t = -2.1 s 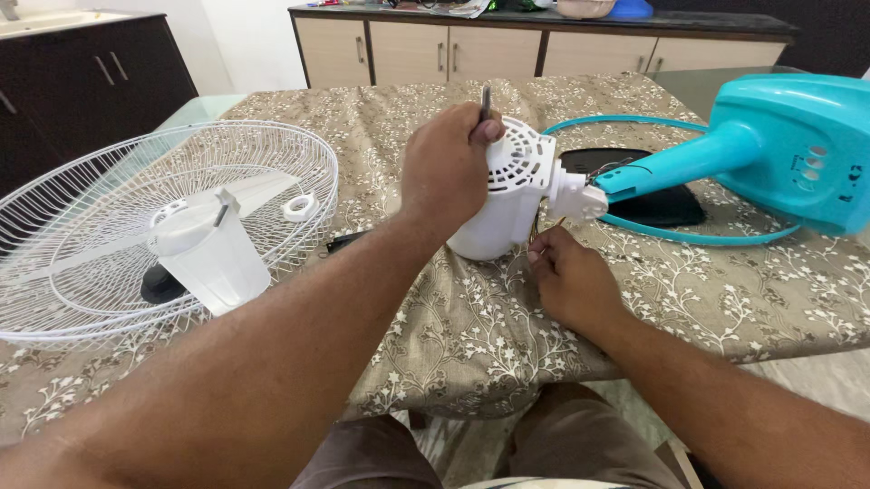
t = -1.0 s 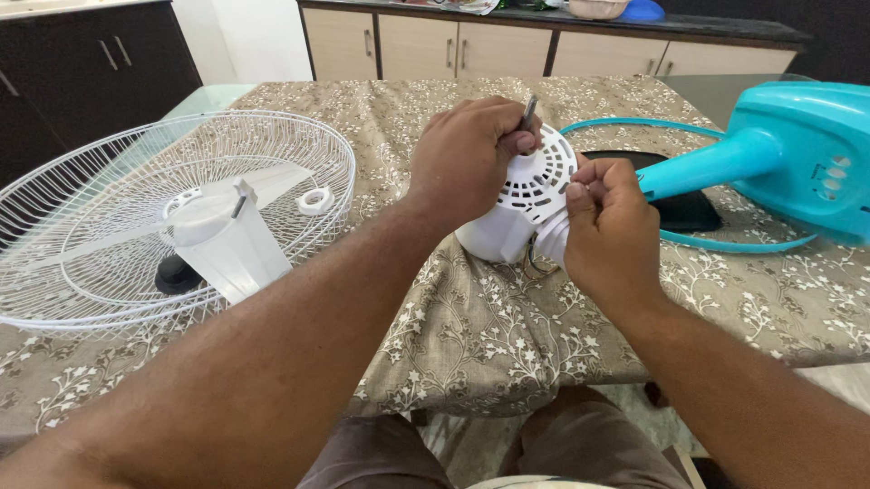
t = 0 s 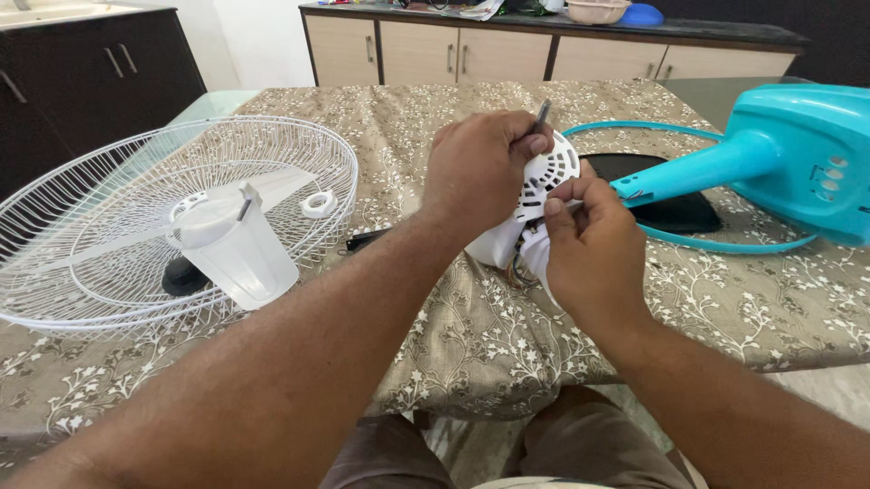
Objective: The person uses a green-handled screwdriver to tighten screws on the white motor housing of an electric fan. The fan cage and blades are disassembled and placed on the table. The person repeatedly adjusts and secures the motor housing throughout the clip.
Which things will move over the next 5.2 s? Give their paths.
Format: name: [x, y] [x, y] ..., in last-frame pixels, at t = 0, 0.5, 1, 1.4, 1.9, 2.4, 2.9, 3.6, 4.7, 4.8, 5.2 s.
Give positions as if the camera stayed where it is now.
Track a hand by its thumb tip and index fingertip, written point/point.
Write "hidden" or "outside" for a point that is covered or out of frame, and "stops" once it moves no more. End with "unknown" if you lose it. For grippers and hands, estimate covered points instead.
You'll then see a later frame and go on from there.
white fan motor housing: [533, 204] [534, 202] [542, 203] [542, 205] [544, 206] [546, 210] stops
right hand: [550, 204]/[554, 206] [548, 208]/[556, 201] [569, 206]/[571, 199] [568, 205]/[572, 205] [568, 205]/[571, 208] [597, 184]/[599, 188] [580, 156]/[579, 156] [555, 186]/[546, 184] [545, 181]/[545, 161] [538, 178]/[543, 153] [555, 172]/[560, 147]

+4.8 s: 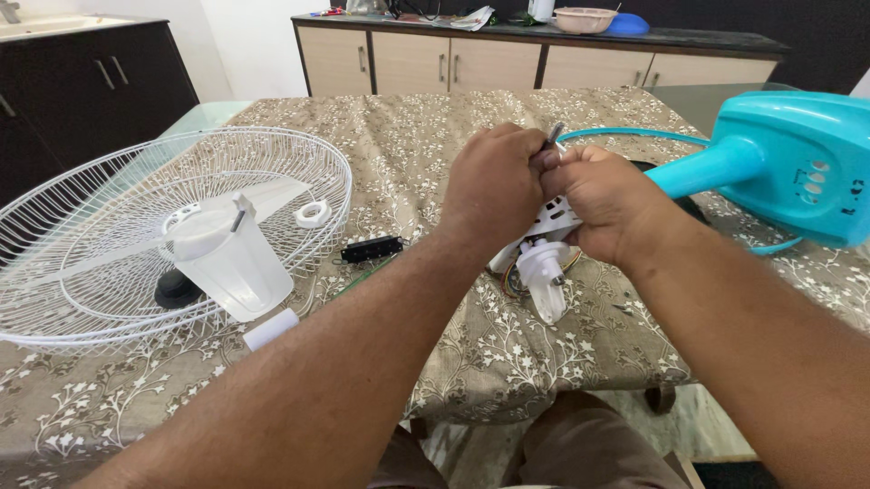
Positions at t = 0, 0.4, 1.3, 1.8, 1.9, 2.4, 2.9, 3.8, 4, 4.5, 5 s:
white fan motor housing: [544, 225] [544, 224] [533, 201] [536, 215] [530, 217] [528, 215] [533, 214] [538, 213] [540, 211] [537, 215] [535, 218]
green-handled screwdriver: [363, 276] [363, 276] hidden hidden hidden hidden hidden [600, 152] [607, 125] [579, 118] [570, 114]
left hand: [544, 156]/[542, 158] [545, 155]/[540, 159] [535, 140]/[531, 147] [546, 144]/[535, 158] [545, 146]/[534, 161] [540, 143]/[529, 162] [542, 142]/[529, 160] [545, 141]/[540, 155] [546, 138]/[541, 154] [543, 138]/[538, 150] [541, 133]/[537, 147]
right hand: [532, 188]/[536, 165] [549, 183]/[553, 159] [451, 298]/[453, 283] [432, 341]/[437, 300] [413, 351]/[412, 310] [363, 332]/[336, 289] [382, 325]/[372, 307] [596, 137]/[617, 111] [608, 99]/[662, 68] [565, 103]/[623, 68] [545, 109]/[614, 58]

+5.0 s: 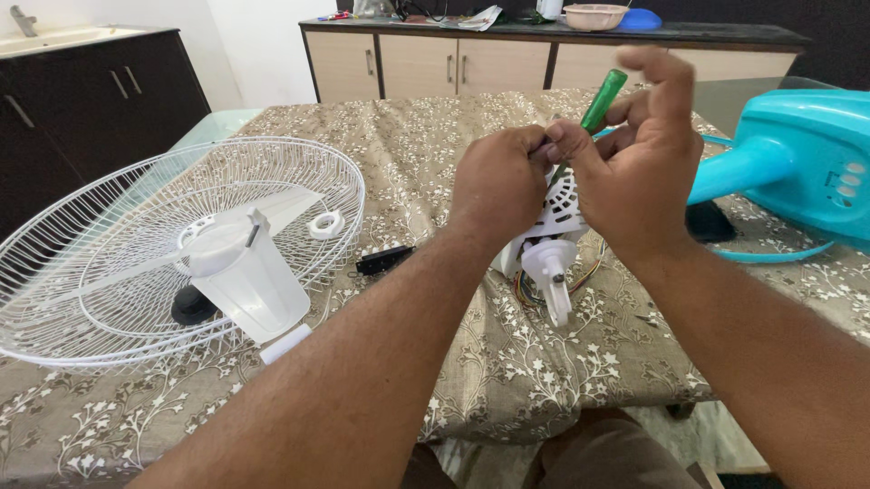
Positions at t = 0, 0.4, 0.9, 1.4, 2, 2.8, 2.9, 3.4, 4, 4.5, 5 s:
green-handled screwdriver: [585, 128] [566, 132] [557, 138] [556, 143] [561, 136] [546, 134] [552, 123] [543, 128] [575, 133] [564, 126] [617, 108]
right hand: [559, 123]/[630, 72] [571, 104]/[586, 77] [549, 102]/[565, 87] [546, 112]/[564, 89] [548, 103]/[572, 81] [550, 130]/[563, 92] [542, 114]/[562, 77] [548, 139]/[555, 88] [545, 122]/[603, 83] [556, 124]/[572, 69] [603, 98]/[658, 56]

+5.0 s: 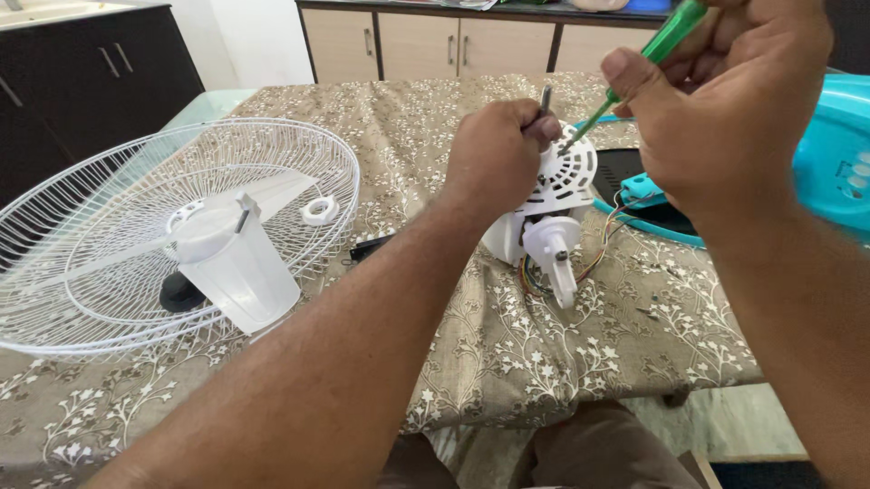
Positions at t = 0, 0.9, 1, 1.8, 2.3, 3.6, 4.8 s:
green-handled screwdriver: [629, 79] [582, 107] [579, 108] [583, 109] [589, 111] [581, 101] [634, 124]
small metal screw: [561, 151] hidden hidden hidden hidden hidden [558, 180]
left hand: [558, 120]/[551, 136] [564, 116]/[559, 126] [562, 115]/[559, 123] [561, 118]/[553, 135] [566, 121]/[565, 132] [566, 122]/[561, 133] [577, 120]/[559, 140]
right hand: [614, 68]/[677, 19] [590, 89]/[609, 36] [582, 93]/[601, 35] [571, 99]/[608, 57] [558, 104]/[618, 65] [561, 112]/[596, 48] [622, 112]/[689, 69]

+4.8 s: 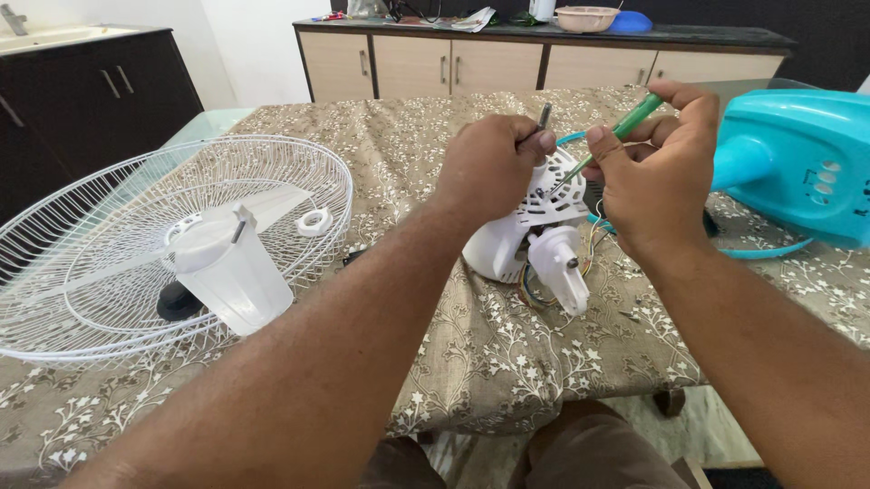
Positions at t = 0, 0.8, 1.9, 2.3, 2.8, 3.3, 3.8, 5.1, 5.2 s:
white fan motor housing: [533, 224] [534, 218] [523, 237] [519, 238] [530, 228] [531, 223] [531, 226] [527, 238] [527, 239]
green-handled screwdriver: [608, 141] hidden hidden hidden [613, 255] [622, 240] [623, 256] [607, 285] [607, 285]
small metal screw: [540, 193] hidden hidden hidden hidden hidden hidden [553, 164] [555, 170]
left hand: [555, 138]/[540, 156] [531, 131]/[533, 150] [538, 156]/[539, 161] [530, 162]/[537, 158] [540, 165]/[543, 133] [536, 159]/[538, 158] [540, 163]/[544, 165] [544, 181]/[538, 180] [552, 185]/[549, 176]
right hand: [596, 130]/[654, 91] [644, 165]/[663, 142] [539, 198]/[561, 187] [544, 196]/[558, 195] [562, 153]/[559, 175] [609, 235]/[613, 241] [611, 224]/[613, 231] [566, 168]/[571, 162] [555, 175]/[562, 165]

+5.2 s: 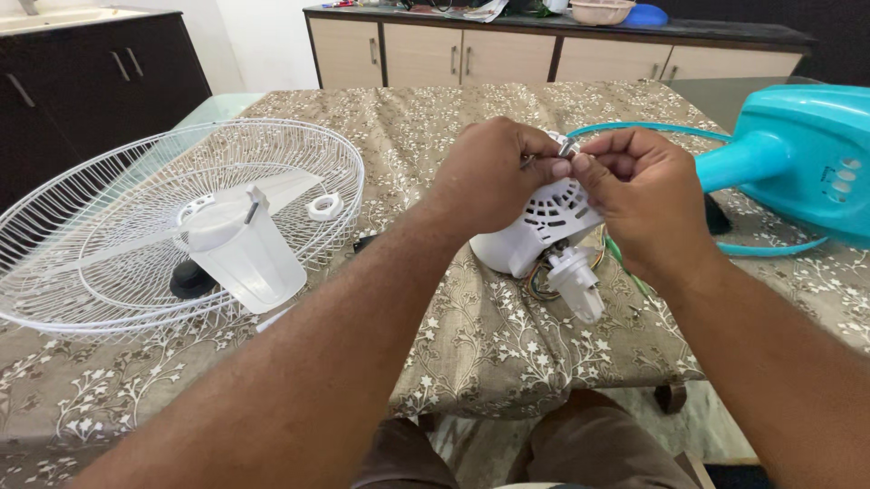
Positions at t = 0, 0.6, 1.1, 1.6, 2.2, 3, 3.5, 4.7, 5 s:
small metal screw: [571, 155] hidden hidden hidden hidden [567, 189] stops
left hand: [568, 170]/[564, 161] [563, 154]/[554, 152] [566, 134]/[556, 142] [581, 130]/[571, 141] [569, 130]/[572, 149] [575, 128]/[573, 146] stops
right hand: [571, 160]/[578, 150] [563, 160]/[568, 152] [573, 158]/[579, 150] [578, 170]/[580, 165] [581, 174]/[578, 169] [576, 196]/[570, 181] [583, 197]/[578, 178] [579, 191]/[580, 176] [574, 195]/[574, 181]

